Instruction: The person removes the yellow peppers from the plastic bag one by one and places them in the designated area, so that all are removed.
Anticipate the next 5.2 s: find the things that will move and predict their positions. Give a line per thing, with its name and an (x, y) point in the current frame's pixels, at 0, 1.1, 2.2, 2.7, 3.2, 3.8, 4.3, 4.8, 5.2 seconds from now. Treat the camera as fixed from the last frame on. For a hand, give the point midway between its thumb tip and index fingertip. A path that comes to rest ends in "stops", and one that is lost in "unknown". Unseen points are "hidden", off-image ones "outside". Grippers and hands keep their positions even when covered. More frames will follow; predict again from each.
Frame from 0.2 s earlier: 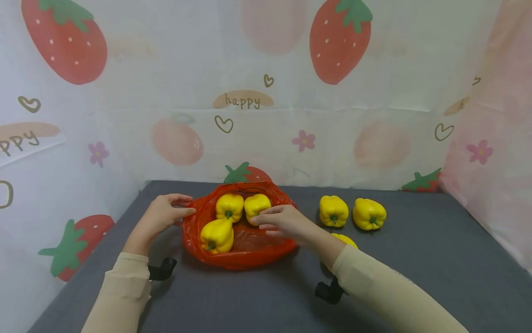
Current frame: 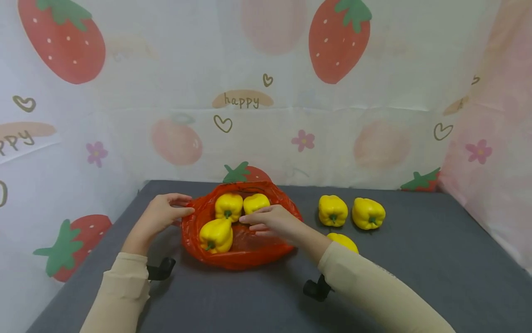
yellow bell pepper: (216, 236) (215, 236) (216, 236) (217, 236) (223, 231) (239, 224) (261, 220) (287, 219) (304, 218)
right hand: (243, 214) (229, 219) (228, 222) (228, 222) (233, 218) (248, 209) (269, 208) (292, 208) (308, 208)

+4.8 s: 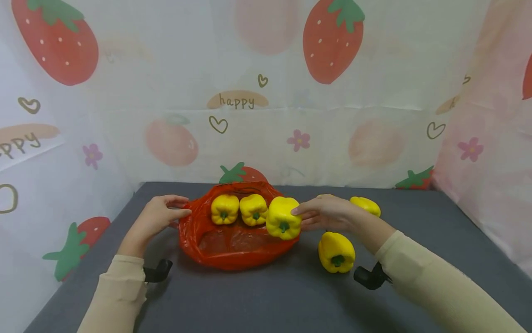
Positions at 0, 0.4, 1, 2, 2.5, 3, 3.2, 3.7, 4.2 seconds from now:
yellow bell pepper: (283, 218) (301, 217) (332, 220) (374, 237) (380, 247) stops
right hand: (288, 208) (304, 208) (333, 208) (371, 225) (378, 233) (378, 237) (377, 237) (377, 237) (373, 225)

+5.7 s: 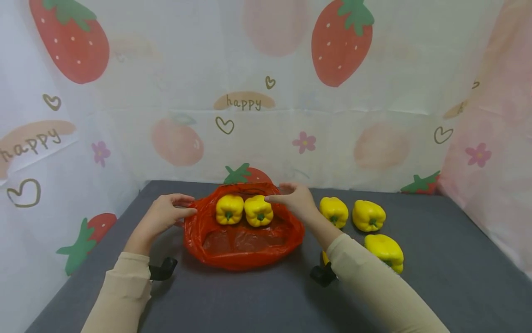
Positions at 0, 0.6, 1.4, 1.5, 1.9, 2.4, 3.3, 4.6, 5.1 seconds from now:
yellow bell pepper: (258, 211) (258, 211) (257, 211) (257, 211) (257, 210) (262, 199) (306, 184) (372, 186) (390, 192)
right hand: (269, 189) (258, 195) (255, 199) (255, 200) (255, 199) (260, 190) (304, 176) (364, 177) (382, 182)

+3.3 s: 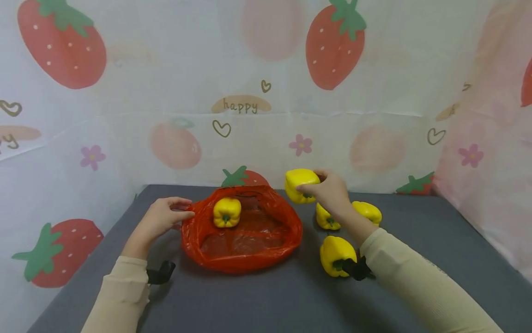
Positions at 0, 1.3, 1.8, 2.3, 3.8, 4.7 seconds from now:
yellow bell pepper: (303, 186) (367, 187) (385, 192) (400, 201) hidden (402, 216)
right hand: (301, 178) (360, 179) (378, 183) (393, 191) unknown

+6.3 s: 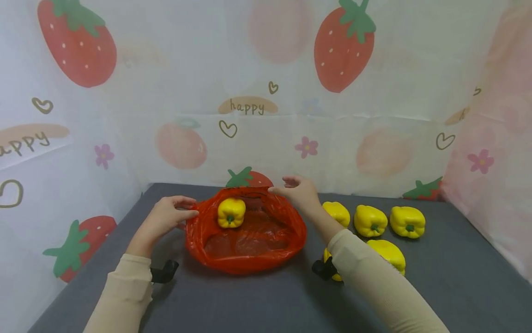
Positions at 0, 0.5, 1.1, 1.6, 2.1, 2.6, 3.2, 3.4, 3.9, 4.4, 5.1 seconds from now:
yellow bell pepper: (232, 213) (232, 213) (232, 213) (231, 213) (231, 214) (232, 216) (238, 218) (240, 214) (248, 214) (271, 212) (296, 210)
right hand: (273, 182) (253, 192) (236, 200) (232, 203) (231, 206) (233, 208) (239, 207) (240, 206) (248, 205) (268, 202) (294, 200)

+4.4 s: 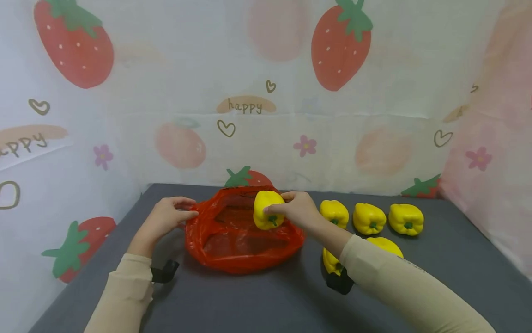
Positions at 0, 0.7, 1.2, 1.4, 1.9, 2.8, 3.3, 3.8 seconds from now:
yellow bell pepper: (269, 210) (294, 208) (319, 209) (328, 210) (349, 210) (384, 214) (405, 223) hidden
right hand: (267, 201) (292, 199) (315, 198) (324, 198) (345, 199) (378, 203) (399, 213) unknown

